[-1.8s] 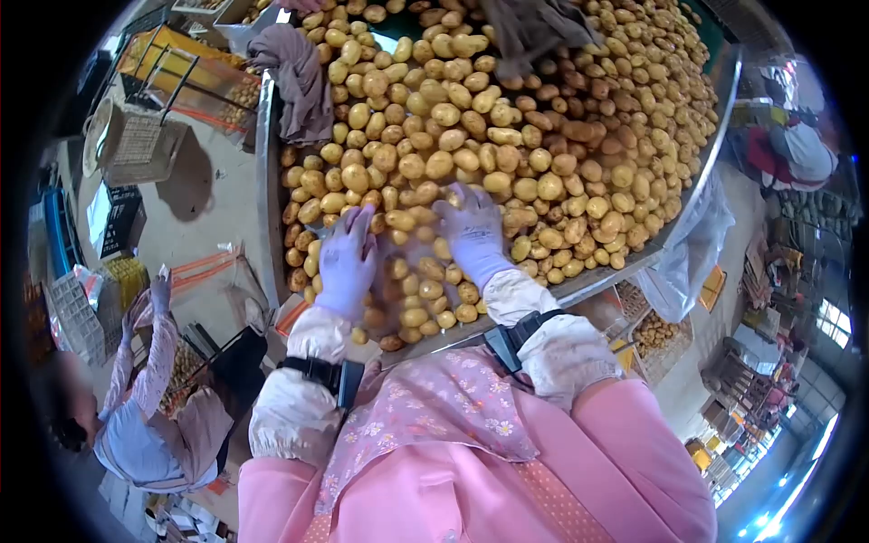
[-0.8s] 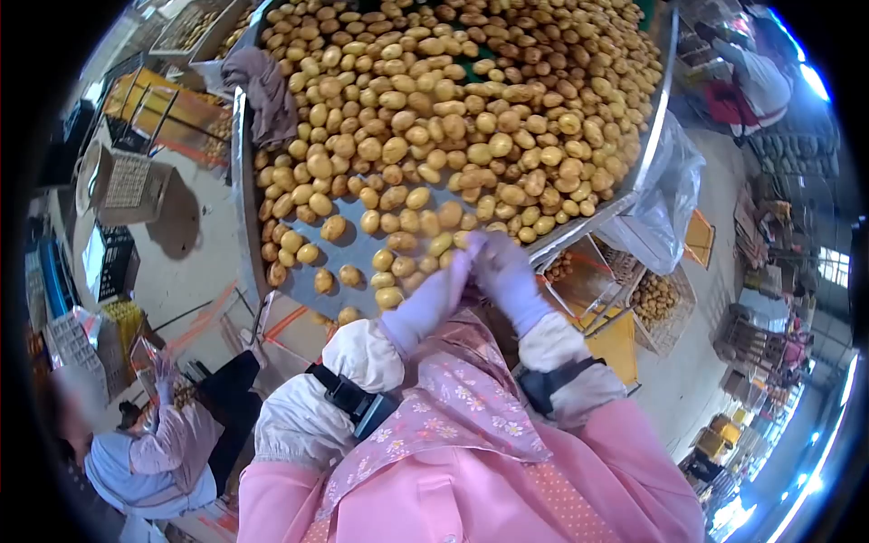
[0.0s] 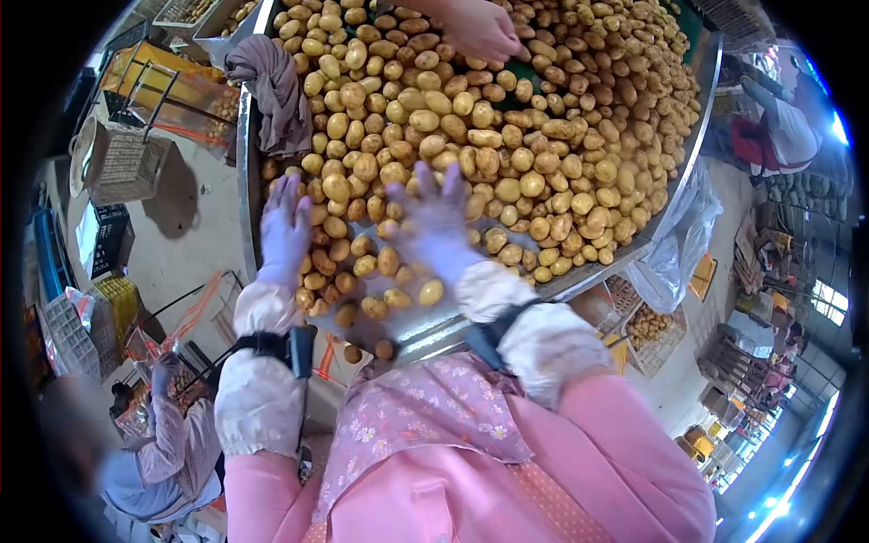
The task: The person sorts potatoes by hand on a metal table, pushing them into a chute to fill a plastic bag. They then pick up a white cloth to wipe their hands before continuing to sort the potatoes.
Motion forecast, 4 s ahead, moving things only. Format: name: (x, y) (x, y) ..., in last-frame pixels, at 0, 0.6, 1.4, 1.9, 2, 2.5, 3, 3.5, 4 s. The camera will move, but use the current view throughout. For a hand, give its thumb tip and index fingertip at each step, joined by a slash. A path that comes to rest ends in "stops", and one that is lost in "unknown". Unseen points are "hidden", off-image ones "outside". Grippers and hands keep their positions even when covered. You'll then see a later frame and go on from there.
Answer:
small yellow potato: hidden hidden (556, 333) (642, 349) (625, 328) hidden hidden hidden hidden
left hand: (307, 205)/(297, 178) (400, 343)/(414, 317) (439, 241)/(443, 230) (418, 348)/(430, 325) (405, 346)/(409, 325) (340, 322)/(343, 304) (348, 253)/(346, 220) (332, 288)/(322, 255) (352, 302)/(348, 277)
right hand: (397, 232)/(397, 200) (444, 248)/(437, 230) (558, 315)/(560, 301) (628, 331)/(636, 319) (622, 313)/(631, 300) (444, 239)/(431, 206) (450, 255)/(438, 223) (379, 337)/(373, 334) (562, 320)/(571, 301)

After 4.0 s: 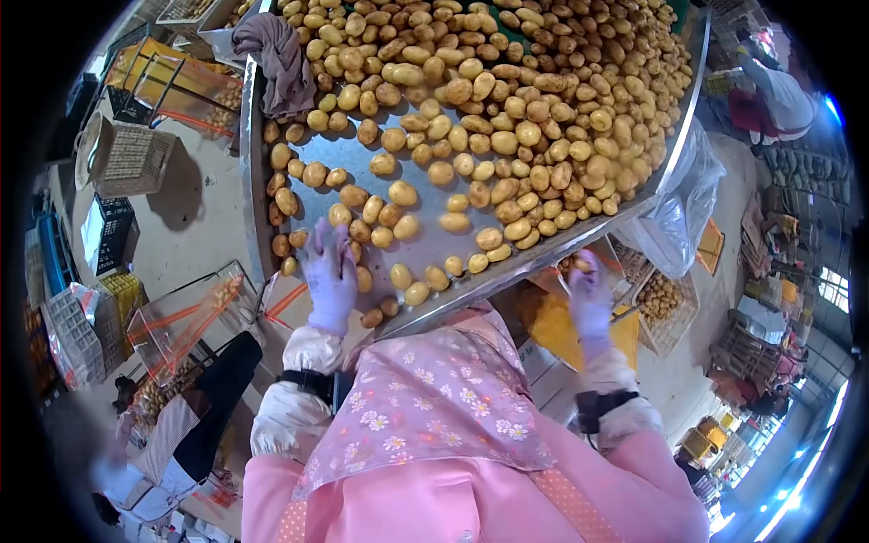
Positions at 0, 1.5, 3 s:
left hand: (348, 253)/(345, 227) (401, 180)/(397, 167) (451, 196)/(456, 182)
right hand: (569, 269)/(577, 250) (435, 223)/(441, 213) (533, 235)/(523, 239)

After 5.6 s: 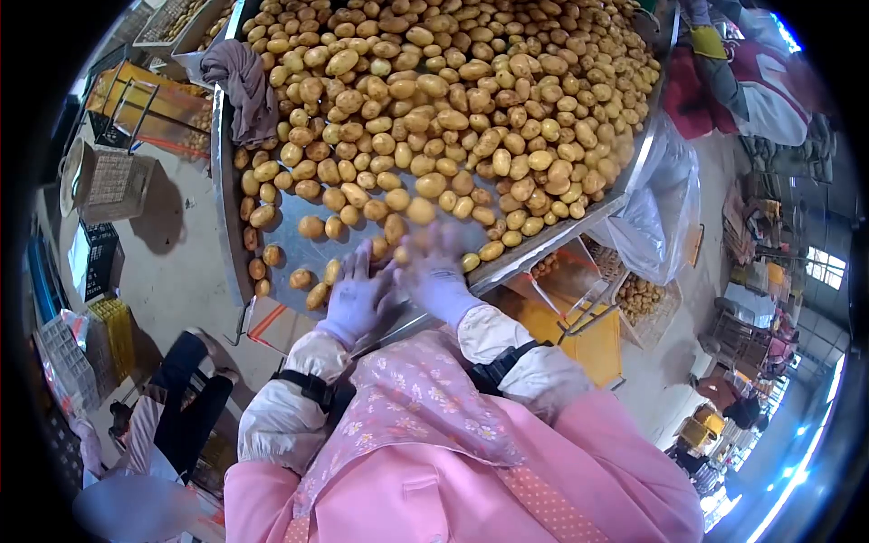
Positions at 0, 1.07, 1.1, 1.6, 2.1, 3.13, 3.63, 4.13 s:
left hand: (386, 291)/(378, 257) (307, 300)/(308, 276) (301, 291)/(300, 267) (339, 287)/(344, 251) (355, 290)/(366, 263) (306, 194)/(290, 170) (336, 281)/(338, 251) (394, 265)/(404, 246)
right hand: (411, 271)/(414, 235) (655, 275)/(650, 266) (659, 279)/(653, 271) (403, 243)/(394, 207) (597, 160)/(613, 147) (405, 208)/(383, 178) (434, 163)/(423, 135) (457, 249)/(453, 226)

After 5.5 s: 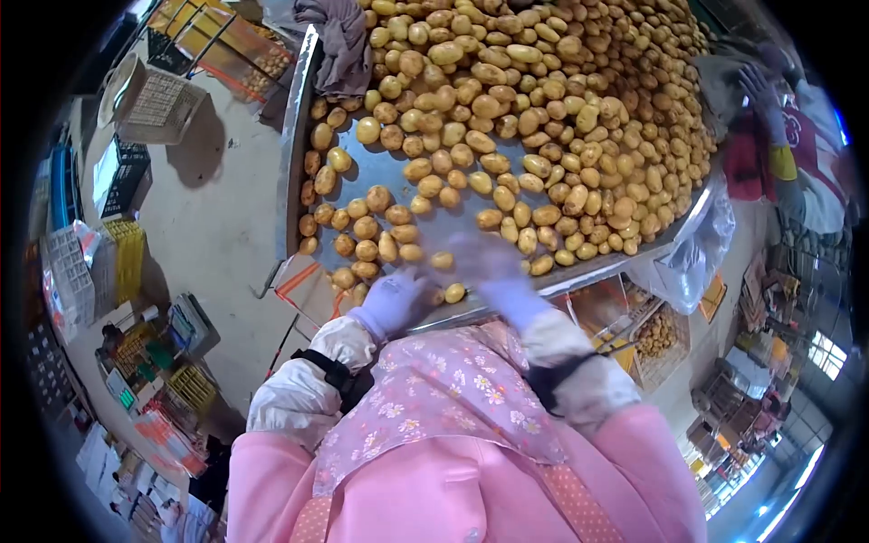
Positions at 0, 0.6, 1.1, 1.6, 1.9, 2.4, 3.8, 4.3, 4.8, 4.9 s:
left hand: (423, 303)/(427, 285) (316, 272)/(309, 250) (329, 258)/(316, 237) (439, 246)/(441, 221) (502, 224)/(516, 198) (407, 129)/(405, 98) (422, 295)/(444, 281) (408, 300)/(420, 277) (391, 171)/(388, 139) (386, 193)/(388, 158)
right hand: (474, 262)/(469, 245) (381, 233)/(367, 223) (432, 248)/(425, 240) (608, 293)/(616, 285) (518, 232)/(538, 197) (446, 201)/(445, 189) (640, 312)/(655, 303) (458, 269)/(449, 234) (458, 219)/(450, 176) (512, 237)/(504, 200)

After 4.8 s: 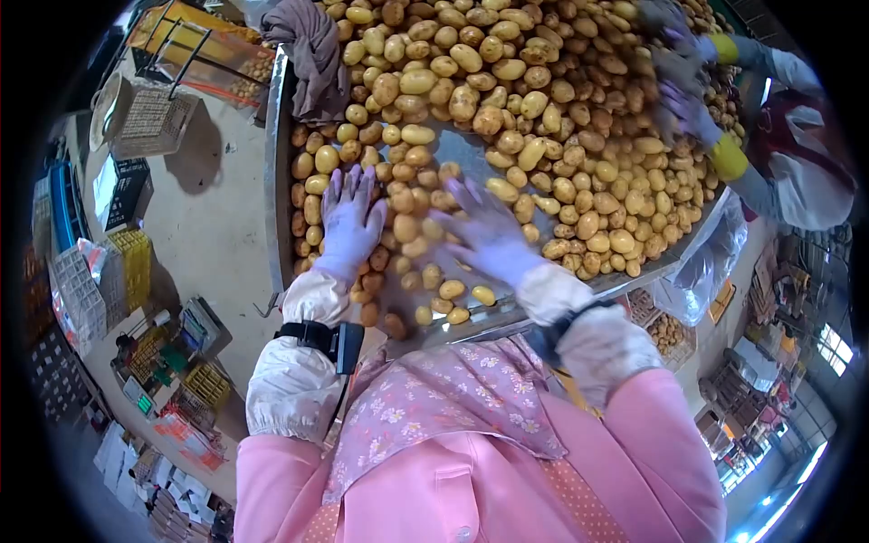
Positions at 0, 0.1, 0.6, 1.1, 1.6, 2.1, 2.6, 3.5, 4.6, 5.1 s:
left hand: (377, 203)/(371, 169) (374, 227)/(373, 190) (388, 325)/(389, 294) (355, 314)/(362, 290) (414, 200)/(428, 171) (413, 279)/(409, 248) (378, 328)/(387, 310) (394, 234)/(394, 201) (410, 286)/(425, 290) (446, 340)/(462, 321)
right hand: (449, 249)/(439, 206) (505, 266)/(497, 228) (509, 269)/(512, 246) (504, 293)/(495, 276) (470, 210)/(469, 197) (514, 286)/(517, 262) (580, 267)/(580, 254) (440, 266)/(431, 225) (448, 339)/(459, 295) (542, 241)/(547, 238)

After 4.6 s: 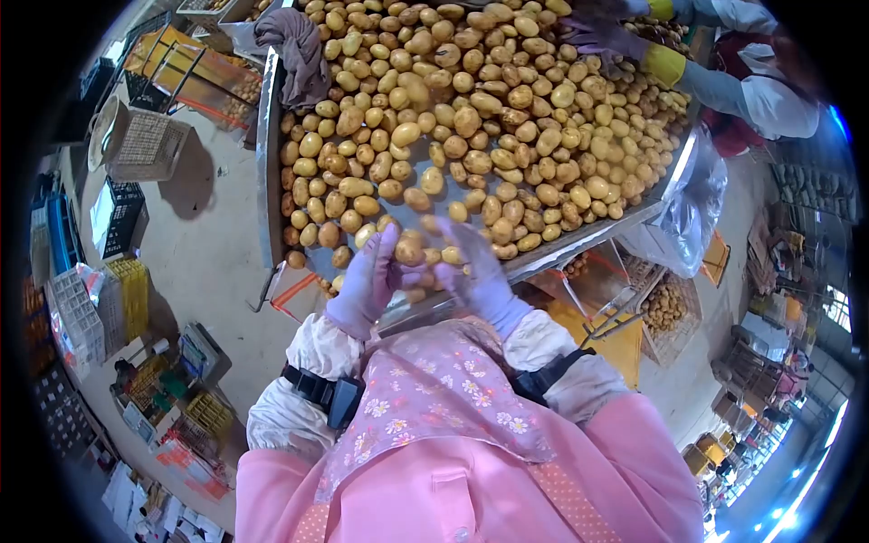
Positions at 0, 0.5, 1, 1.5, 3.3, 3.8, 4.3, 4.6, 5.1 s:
left hand: (390, 227)/(407, 237) (435, 296)/(448, 274) (318, 203)/(306, 179) (343, 263)/(339, 227) (392, 207)/(394, 179) (419, 272)/(420, 234) (353, 304)/(354, 281) (330, 213)/(325, 194) (310, 358)/(302, 347)
right hand: (431, 272)/(437, 226) (518, 191)/(523, 190) (399, 131)/(412, 96) (469, 234)/(470, 211) (633, 274)/(630, 269) (654, 286)/(656, 277) (464, 234)/(446, 205) (397, 200)/(385, 162) (444, 253)/(431, 215)

